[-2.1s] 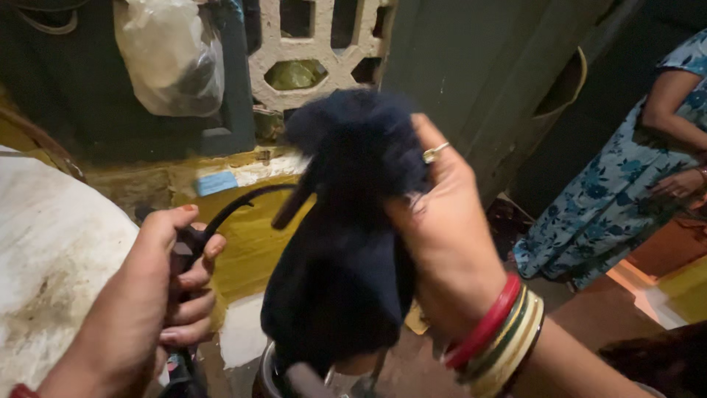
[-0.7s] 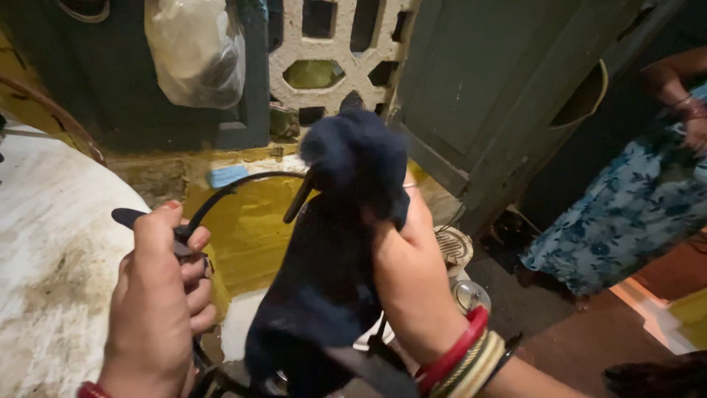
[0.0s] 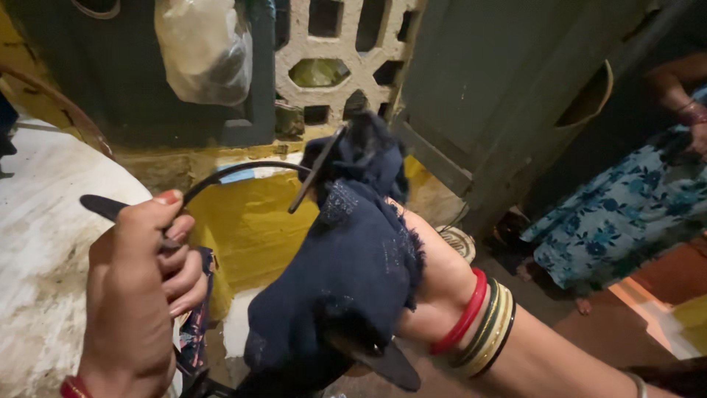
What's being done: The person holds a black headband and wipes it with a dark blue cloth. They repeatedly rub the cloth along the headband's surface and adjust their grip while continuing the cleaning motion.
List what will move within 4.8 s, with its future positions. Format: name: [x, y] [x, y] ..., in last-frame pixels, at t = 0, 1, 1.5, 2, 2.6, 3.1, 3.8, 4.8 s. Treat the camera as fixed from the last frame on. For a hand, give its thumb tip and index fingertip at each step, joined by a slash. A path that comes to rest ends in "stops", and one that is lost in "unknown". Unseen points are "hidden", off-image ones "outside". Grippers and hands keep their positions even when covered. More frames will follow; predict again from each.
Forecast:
black ring-shaped stove pan support with prongs: [271, 276] [286, 269] [291, 284] [297, 263] [314, 279] [305, 264] [241, 198] [287, 253]
dark blue cloth: [340, 252] [361, 256] [374, 232] [374, 258] [389, 230] [371, 255] [405, 269] [442, 177]
left hand: [159, 194]/[172, 234] [185, 179]/[188, 234] [257, 197]/[234, 238] [224, 163]/[237, 194] [284, 187]/[264, 203] [226, 176]/[222, 207] [100, 153]/[111, 198] [231, 194]/[228, 203]
right hand: [361, 193]/[325, 205] [398, 194]/[355, 201] [376, 251]/[371, 212] [432, 209]/[388, 189] [384, 208]/[371, 204] [421, 200]/[386, 192] [422, 238]/[417, 211] [452, 156]/[474, 109]

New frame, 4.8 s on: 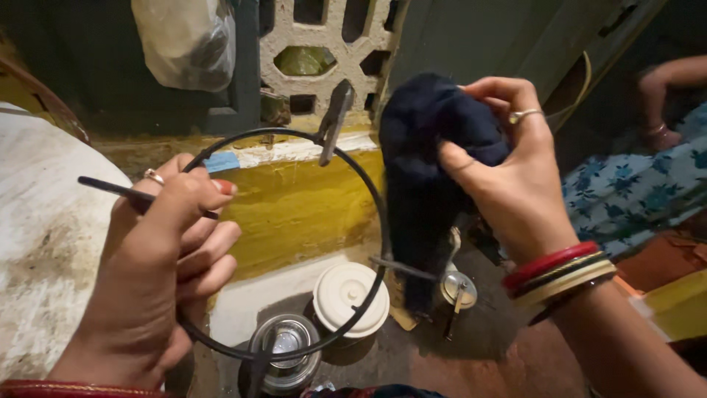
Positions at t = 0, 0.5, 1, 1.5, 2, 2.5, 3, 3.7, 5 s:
black ring-shaped stove pan support with prongs: [274, 243] [271, 244] [280, 239] [293, 253] [296, 240] [296, 251] [294, 250] [274, 224] [283, 279]
dark blue cloth: [431, 166] [368, 232] [389, 250] [363, 269] [372, 258] [371, 235] [378, 261] [351, 242] [358, 250]
left hand: [214, 183]/[212, 192] [185, 180]/[174, 198] [219, 176]/[204, 187] [256, 195]/[239, 207] [212, 173]/[197, 200] [248, 189]/[227, 208] [215, 180]/[212, 195] [176, 167]/[158, 203] [210, 202]/[164, 232]
right hand: [441, 145]/[463, 97] [465, 189]/[406, 167] [407, 172]/[372, 191] [348, 174]/[346, 192] [386, 125]/[400, 164] [359, 149]/[351, 183] [385, 146]/[402, 174] [395, 115]/[378, 155] [361, 139]/[347, 182]

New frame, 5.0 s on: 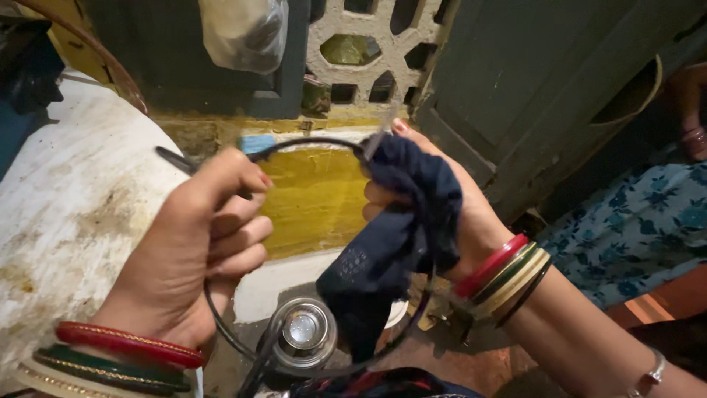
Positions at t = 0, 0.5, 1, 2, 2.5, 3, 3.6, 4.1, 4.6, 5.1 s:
black ring-shaped stove pan support with prongs: [318, 256] [250, 151] [278, 169] [304, 201] [296, 215] [287, 190] [169, 101] [252, 118] [285, 132] [319, 127]
dark blue cloth: [392, 238] [345, 208] [358, 201] [382, 215] [357, 216] [348, 214] [269, 159] [324, 156] [373, 165] [377, 190]
left hand: [256, 175]/[213, 199] [143, 138]/[139, 191] [173, 127]/[170, 178] [159, 111]/[262, 138] [141, 187]/[203, 208] [171, 196]/[244, 227] [31, 188]/[117, 177] [120, 175]/[188, 169] [144, 137]/[209, 155] [212, 147]/[276, 148]
right hand: [407, 126]/[389, 168] [424, 140]/[360, 133] [432, 109]/[368, 145] [413, 110]/[382, 137] [407, 163]/[361, 158] [397, 167]/[338, 158] [277, 171]/[259, 135] [356, 133]/[320, 115] [420, 101]/[378, 101] [402, 148]/[362, 140]

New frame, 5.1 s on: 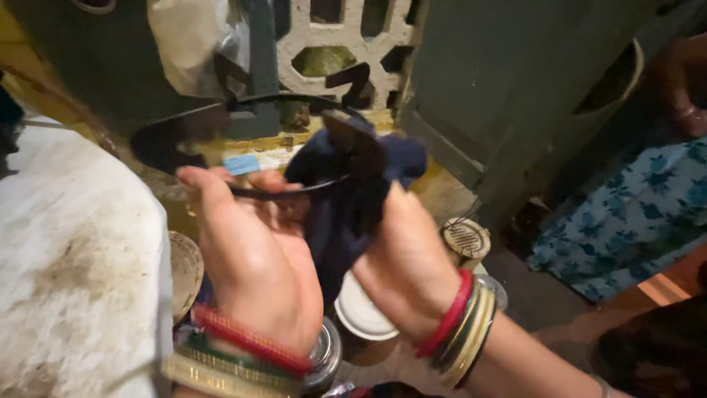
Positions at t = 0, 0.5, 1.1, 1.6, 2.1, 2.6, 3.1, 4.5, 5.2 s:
black ring-shaped stove pan support with prongs: [282, 144] [275, 198] [253, 164] [270, 191] [262, 206] [258, 176] [252, 182] [259, 204] [263, 202]
dark blue cloth: [348, 199] [367, 225] [345, 212] [357, 188] [371, 197] [335, 229] [331, 223] [339, 202] [363, 201]
left hand: [177, 177]/[242, 169] [137, 165]/[181, 187] [110, 138]/[150, 147] [130, 102]/[171, 122] [158, 110]/[207, 114] [139, 96]/[183, 93] [124, 137]/[170, 123] [130, 186]/[191, 177] [135, 150]/[182, 152]
right hand: [368, 155]/[327, 151] [397, 181]/[361, 168] [389, 146]/[345, 149] [388, 111]/[366, 127] [396, 134]/[366, 145] [380, 149]/[348, 166] [367, 163]/[343, 175] [362, 149]/[340, 137] [360, 126]/[359, 136]

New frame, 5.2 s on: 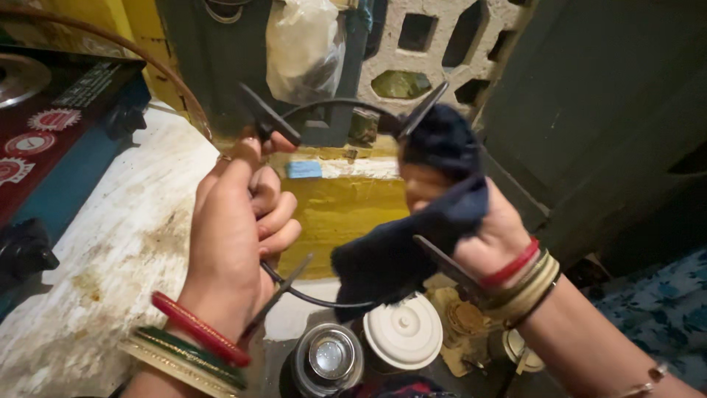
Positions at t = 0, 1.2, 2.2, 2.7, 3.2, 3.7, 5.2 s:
black ring-shaped stove pan support with prongs: [337, 203] [374, 210] [359, 203] [369, 226] [374, 223] [359, 212] [366, 208]
dark blue cloth: [425, 221] [425, 234] [450, 237] [420, 244] [438, 247] [429, 240] [412, 227]
left hand: [248, 139]/[283, 147] [296, 151]/[322, 162] [275, 135]/[294, 161] [299, 168]/[316, 187] [303, 170]/[320, 177] [273, 159]/[292, 166] [270, 189]/[283, 194]
right hand: [437, 152]/[433, 160] [498, 177]/[452, 170] [512, 178]/[469, 167] [445, 178]/[432, 174] [473, 191]/[455, 194] [446, 171]/[409, 156] [474, 181]/[434, 166]

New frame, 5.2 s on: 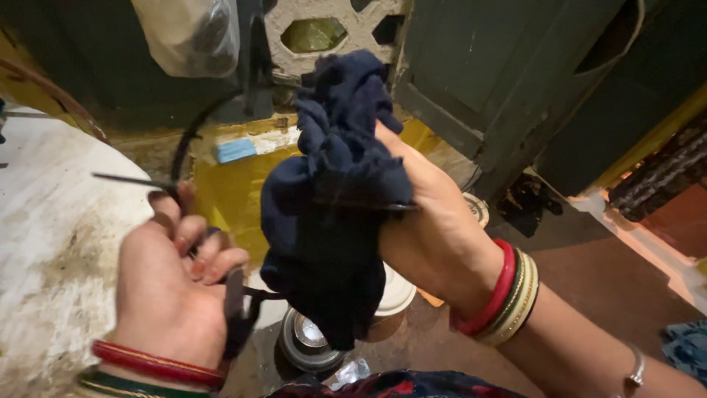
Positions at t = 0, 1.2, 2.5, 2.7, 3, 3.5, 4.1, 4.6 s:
black ring-shaped stove pan support with prongs: [282, 190] [229, 172] [252, 183] [247, 192] [256, 185] [278, 207] [302, 192] [291, 197]
dark blue cloth: [331, 199] [408, 174] [350, 165] [352, 190] [370, 168] [359, 191] [423, 193] [413, 210]
left hand: [169, 195]/[186, 196] [124, 202]/[142, 189] [101, 142]/[141, 188] [99, 115]/[133, 176] [84, 103]/[117, 167] [148, 163]/[168, 186] [170, 119]/[189, 177] [169, 107]/[172, 181]
right hand: [383, 134]/[339, 126] [446, 153]/[401, 140] [382, 142]/[349, 141] [367, 158]/[345, 135] [371, 123]/[344, 120] [372, 167]/[354, 143] [441, 213]/[414, 145] [432, 190]/[398, 158]

